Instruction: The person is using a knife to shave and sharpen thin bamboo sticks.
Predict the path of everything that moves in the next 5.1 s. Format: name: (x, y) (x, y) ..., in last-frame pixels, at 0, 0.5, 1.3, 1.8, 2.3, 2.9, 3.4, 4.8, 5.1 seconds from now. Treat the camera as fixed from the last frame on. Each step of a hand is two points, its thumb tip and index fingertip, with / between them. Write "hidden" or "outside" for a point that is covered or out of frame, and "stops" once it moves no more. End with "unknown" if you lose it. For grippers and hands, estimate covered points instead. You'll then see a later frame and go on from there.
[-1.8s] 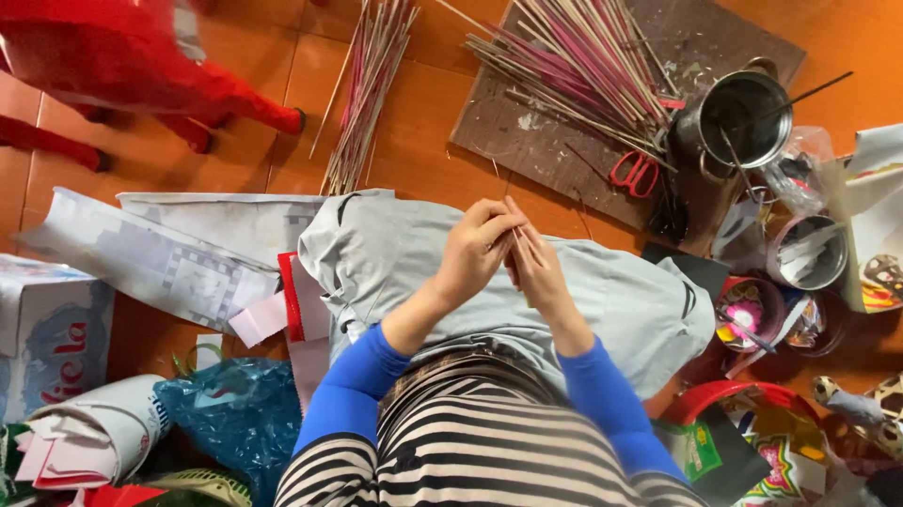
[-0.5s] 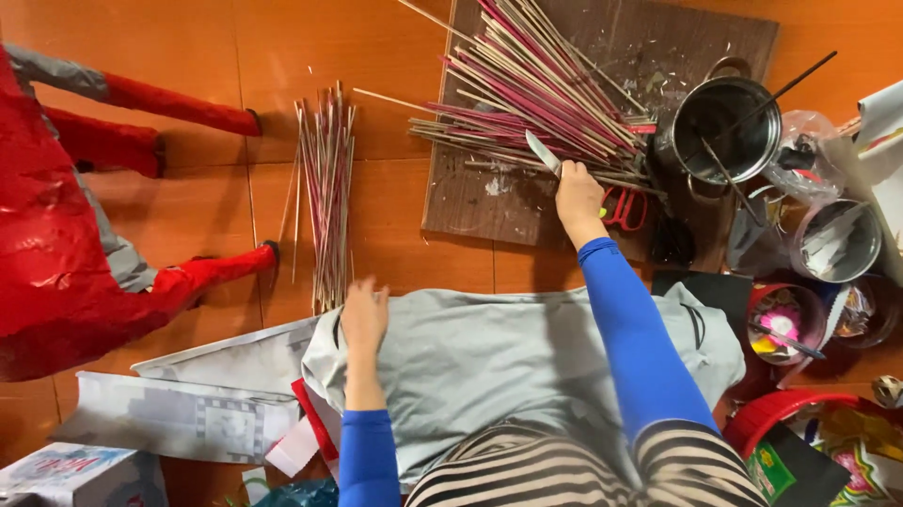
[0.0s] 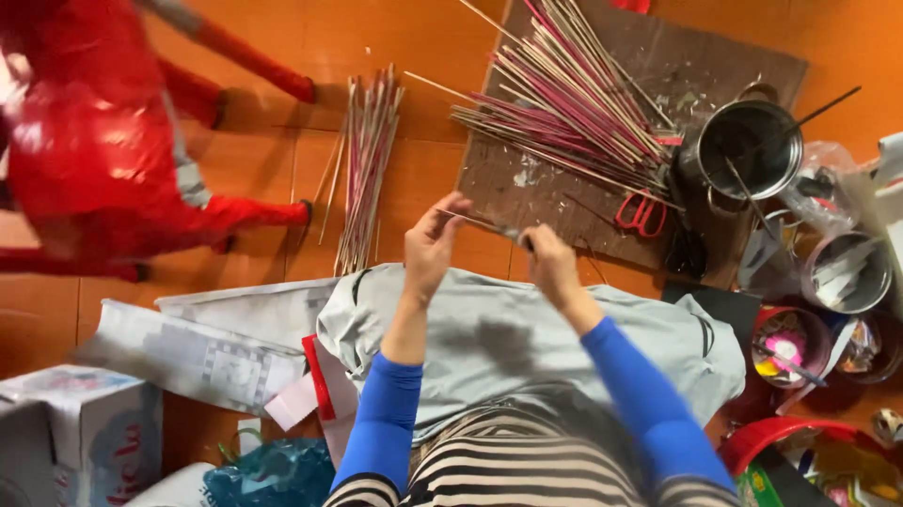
knife with lime-green handle: (519, 238) (509, 327) (508, 348) (510, 353) (519, 358) (521, 401) (520, 389) (491, 304) (493, 304)
thin bamboo stick: (477, 221) (489, 289) (489, 310) (491, 309) (497, 311) (498, 366) (496, 356) (474, 282) (462, 279)
left hand: (456, 221)/(455, 198) (486, 295)/(494, 276) (490, 318)/(498, 306) (483, 320)/(494, 314) (493, 319)/(499, 308) (491, 369)/(501, 361) (493, 364)/(499, 356) (461, 284)/(457, 265) (462, 272)/(460, 268)
right hand: (531, 246)/(524, 240) (521, 327)/(495, 285) (524, 356)/(496, 312) (523, 353)/(500, 337) (535, 352)/(514, 343) (543, 400)/(507, 386) (539, 380)/(508, 376) (487, 294)/(480, 264) (485, 289)/(481, 265)

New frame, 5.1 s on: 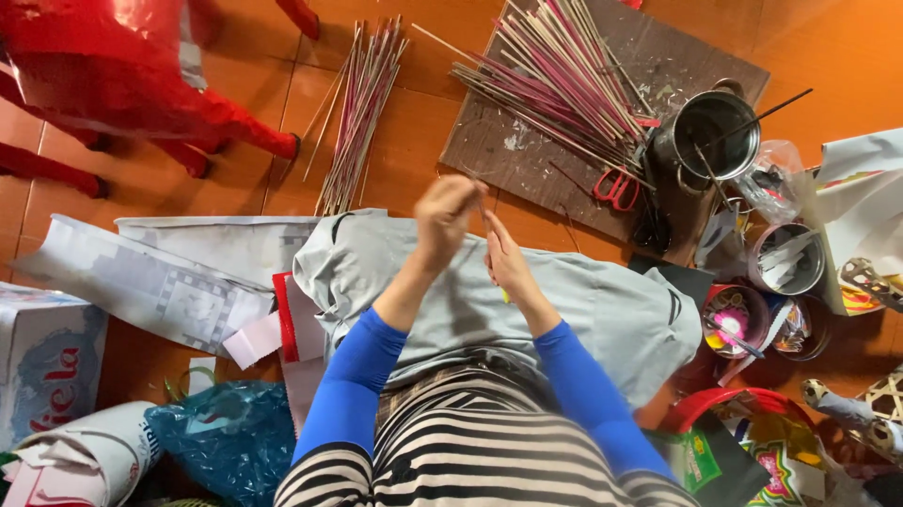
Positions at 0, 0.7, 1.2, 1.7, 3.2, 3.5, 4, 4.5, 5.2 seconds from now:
knife with lime-green handle: (494, 251) (473, 227) (577, 190) (622, 188) (497, 235) (535, 247) (501, 263) (506, 267) (505, 270)
thin bamboo stick: (480, 201) (468, 214) (384, 126) hidden hidden hidden hidden hidden hidden
thin bamboo stick: hidden hidden hidden hidden (473, 215) (467, 229) (483, 233) stops
left hand: (480, 195)/(479, 189) (447, 172)/(458, 159) (374, 175)/(381, 176) (381, 187)/(374, 176) (458, 199)/(464, 191) (482, 225)/(483, 212) (489, 233)/(491, 224) (487, 240)/(491, 229) (485, 240)/(491, 227)
right hand: (489, 233)/(484, 213) (467, 244)/(462, 244) (572, 194)/(570, 180) (624, 192)/(626, 185) (498, 248)/(497, 238) (525, 247)/(521, 218) (513, 261)/(490, 234) (514, 266)/(494, 233) (512, 272)/(497, 237)

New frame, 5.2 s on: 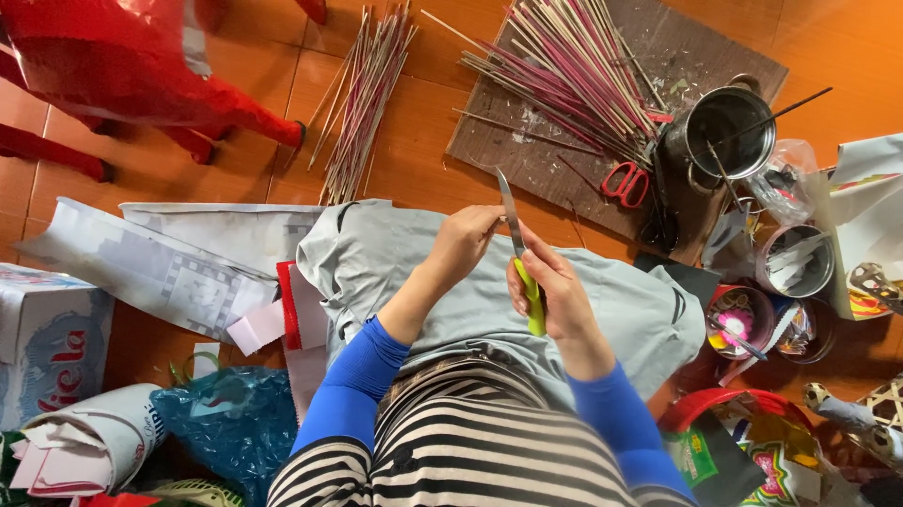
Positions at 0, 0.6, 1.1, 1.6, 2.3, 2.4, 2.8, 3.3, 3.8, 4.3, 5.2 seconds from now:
knife with lime-green handle: (519, 253) (520, 256) (519, 257) (520, 241) (510, 248) (508, 246) (503, 241) (496, 235) (536, 254) (519, 237) (523, 244)
thin bamboo stick: (502, 218) (504, 221) (503, 222) (501, 211) (492, 217) (493, 215) (501, 203) (480, 184) (365, 113) (420, 152) (501, 210)
left hand: (499, 224)/(506, 211) (499, 227)/(507, 214) (493, 230)/(505, 219) (496, 224)/(498, 197) (485, 220)/(496, 209) (491, 219)/(500, 217) (496, 211)/(497, 183) (475, 175)/(476, 166) (359, 73)/(356, 76) (415, 112)/(417, 104) (496, 215)/(504, 204)
right hand: (526, 255)/(511, 221) (527, 256)/(509, 224) (526, 262)/(517, 219) (528, 241)/(521, 201) (510, 246)/(504, 207) (507, 249)/(503, 210) (498, 226)/(491, 202) (491, 224)/(491, 201) (533, 240)/(536, 224) (521, 230)/(514, 207) (534, 242)/(509, 211)

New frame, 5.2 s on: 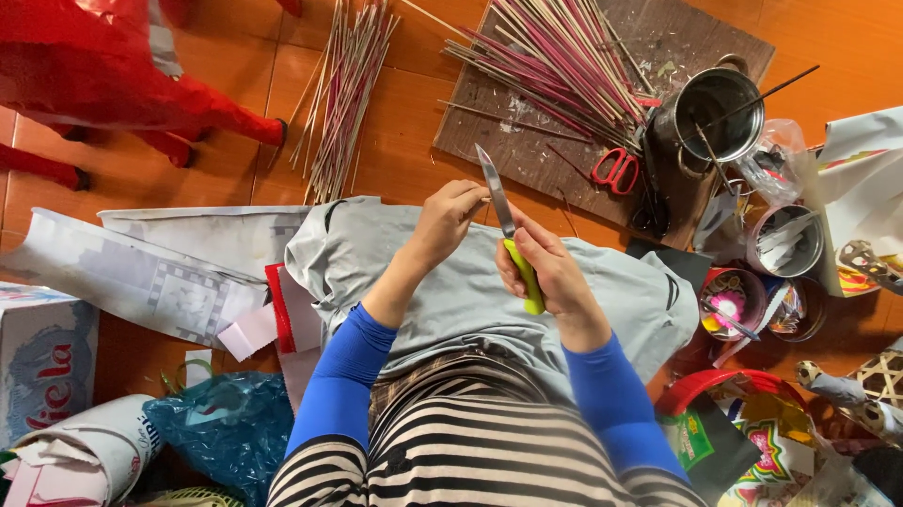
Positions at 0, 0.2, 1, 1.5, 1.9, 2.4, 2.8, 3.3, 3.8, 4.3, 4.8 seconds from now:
knife with lime-green handle: (509, 234) (507, 235) (508, 254) (505, 236) (507, 226) (501, 222) (495, 230) (490, 238) (486, 237) (526, 258) (512, 256)
thin bamboo stick: (487, 199) (486, 200) (490, 214) (488, 202) (482, 202) (480, 187) (479, 195) (478, 201) (465, 186) (365, 126) (414, 177)
left hand: (482, 204)/(489, 192) (482, 206)/(489, 194) (478, 215)/(487, 206) (475, 210)/(481, 199) (469, 218)/(475, 207) (466, 206)/(472, 194) (474, 202)/(471, 188) (473, 193)/(471, 188) (458, 178)/(459, 170) (249, 79)/(262, 84) (344, 100)/(355, 100)
right hand: (520, 231)/(494, 200) (518, 233)/(495, 202) (513, 259)/(509, 205) (508, 235)/(504, 189) (510, 220)/(507, 175) (501, 221)/(495, 181) (495, 227)/(489, 185) (488, 224)/(482, 194) (478, 224)/(474, 195) (521, 235)/(518, 224) (491, 267)/(484, 269)

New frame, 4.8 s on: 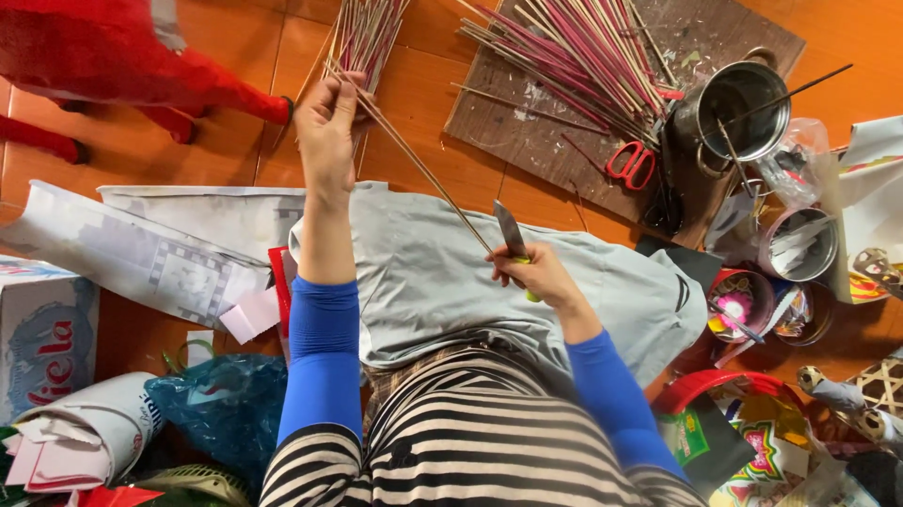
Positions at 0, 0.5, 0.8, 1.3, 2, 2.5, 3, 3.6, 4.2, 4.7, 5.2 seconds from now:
knife with lime-green handle: (518, 253) (492, 225) (523, 190) (565, 139) (531, 146) (532, 187) (517, 227) (515, 229) (508, 222) stops
thin bamboo stick: (420, 169) (381, 65) hidden hidden hidden hidden hidden hidden hidden hidden hidden
thin bamboo stick: (523, 108) (523, 108) (523, 108) (506, 109) (481, 110) (470, 157) (499, 192) (498, 194) (496, 187) (483, 190) (484, 184)
small bundle of split bamboo sticks: (361, 59) (361, 59) (361, 59) (352, 49) (334, 39) (336, 60) stops
left hand: (350, 85)/(362, 85) (386, 133)/(387, 124) (356, 117)/(328, 92) (373, 127)/(314, 84) (372, 92)/(359, 74) (463, 141)/(471, 123) (494, 198)/(498, 184) (493, 198)/(499, 186) (491, 197)/(505, 187) (482, 200)/(486, 186) (475, 191)/(486, 178)
right hand: (496, 264)/(488, 265) (477, 234)/(474, 223) (511, 200)/(506, 185) (554, 138)/(553, 118) (521, 158)/(526, 153) (514, 200)/(518, 179) (527, 225)/(510, 191) (525, 227)/(508, 194) (514, 223)/(503, 185) (504, 228)/(495, 186) (508, 228)/(493, 190)

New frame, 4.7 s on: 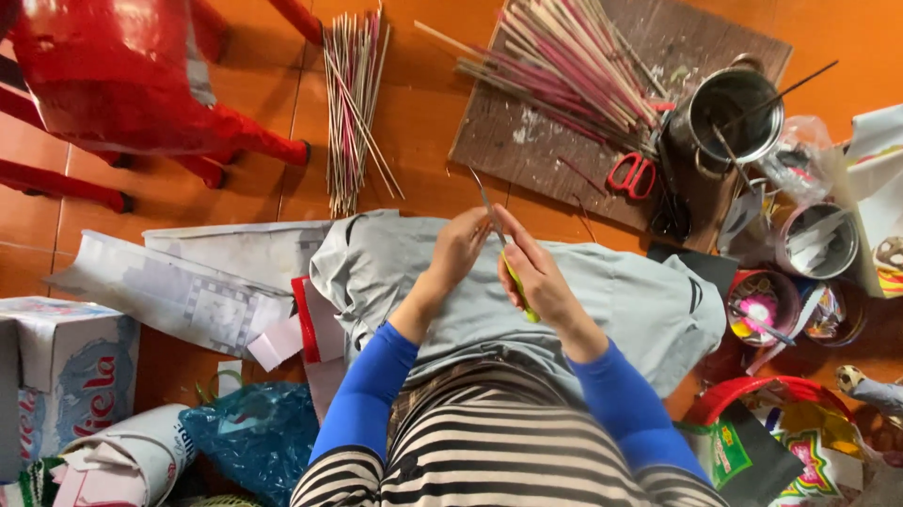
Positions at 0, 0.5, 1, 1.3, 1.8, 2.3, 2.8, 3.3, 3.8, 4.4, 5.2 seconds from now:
knife with lime-green handle: (504, 246) (506, 246) (501, 243) (513, 249) (543, 303) (546, 309) (541, 263) (517, 258) (513, 273) (502, 254) (547, 262)
thin bamboo stick: (490, 218) (490, 212) (487, 207) (494, 211) (451, 256) (441, 257) (518, 232) (501, 220) (496, 229) (488, 228) (502, 222)
left hand: (489, 228)/(493, 215) (482, 220)/(491, 207) (482, 216)/(492, 205) (491, 216)/(498, 211) (506, 269)/(514, 269) (511, 280)/(518, 277) (516, 242)/(525, 228) (498, 224)/(499, 217) (493, 228)/(496, 219) (484, 232)/(490, 227) (491, 226)/(496, 218)
right hand: (508, 251)/(497, 212) (511, 249)/(495, 216) (505, 245)/(494, 211) (520, 244)/(500, 213) (560, 304)/(523, 274) (567, 312)/(538, 303) (547, 263)/(530, 238) (523, 259)/(505, 226) (519, 278)/(503, 242) (508, 258)/(503, 222) (560, 259)/(533, 231)

